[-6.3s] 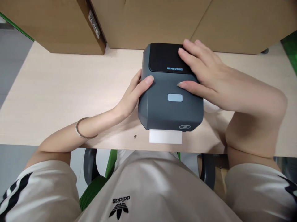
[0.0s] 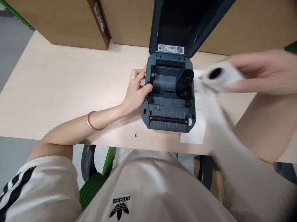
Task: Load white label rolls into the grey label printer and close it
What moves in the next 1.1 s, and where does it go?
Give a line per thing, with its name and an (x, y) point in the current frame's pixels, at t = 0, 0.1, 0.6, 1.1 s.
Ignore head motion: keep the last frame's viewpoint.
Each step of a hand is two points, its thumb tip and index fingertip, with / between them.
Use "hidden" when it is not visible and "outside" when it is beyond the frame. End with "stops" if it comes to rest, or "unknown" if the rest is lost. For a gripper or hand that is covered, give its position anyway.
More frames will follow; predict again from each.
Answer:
small white paper roll: (223, 76) (180, 78) (168, 81) hidden
right hand: (213, 81)/(204, 78) (176, 86)/(170, 80) (173, 84)/(166, 90) unknown

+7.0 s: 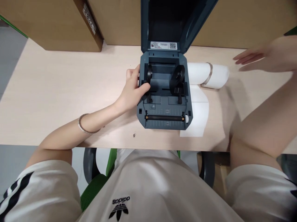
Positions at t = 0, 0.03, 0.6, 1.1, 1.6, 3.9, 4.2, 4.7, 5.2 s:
large white label roll: (198, 73) (198, 73) (197, 75) (182, 77) (162, 77) hidden hidden hidden (164, 78)

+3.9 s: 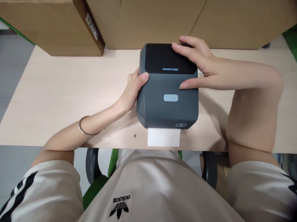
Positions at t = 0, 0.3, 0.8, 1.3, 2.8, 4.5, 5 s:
large white label roll: hidden hidden hidden (163, 80) hidden (195, 79) (195, 79)
small white paper roll: (211, 75) (211, 75) (211, 75) (211, 75) hidden hidden (165, 77)
right hand: (175, 93)/(166, 46) (193, 98)/(174, 54) (192, 100)/(175, 47) unknown

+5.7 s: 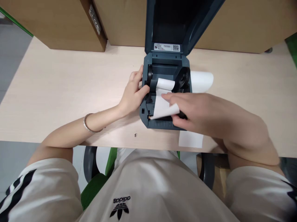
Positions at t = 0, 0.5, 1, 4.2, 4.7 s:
left hand: (149, 84)/(149, 68) (148, 86)/(149, 68) (147, 87)/(148, 67) (155, 80)/(152, 65) (149, 88)/(145, 66)
right hand: (171, 111)/(163, 111) (170, 122)/(152, 109) (165, 135)/(148, 114) (196, 58)/(209, 2) (173, 51)/(190, 35)

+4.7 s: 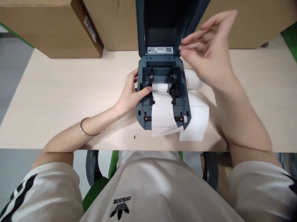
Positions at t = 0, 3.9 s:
large white label roll: (193, 79) (201, 66)
left hand: (146, 90)/(141, 69) (144, 83)/(145, 69)
right hand: (165, 54)/(181, 37) (176, 99)/(170, 41)

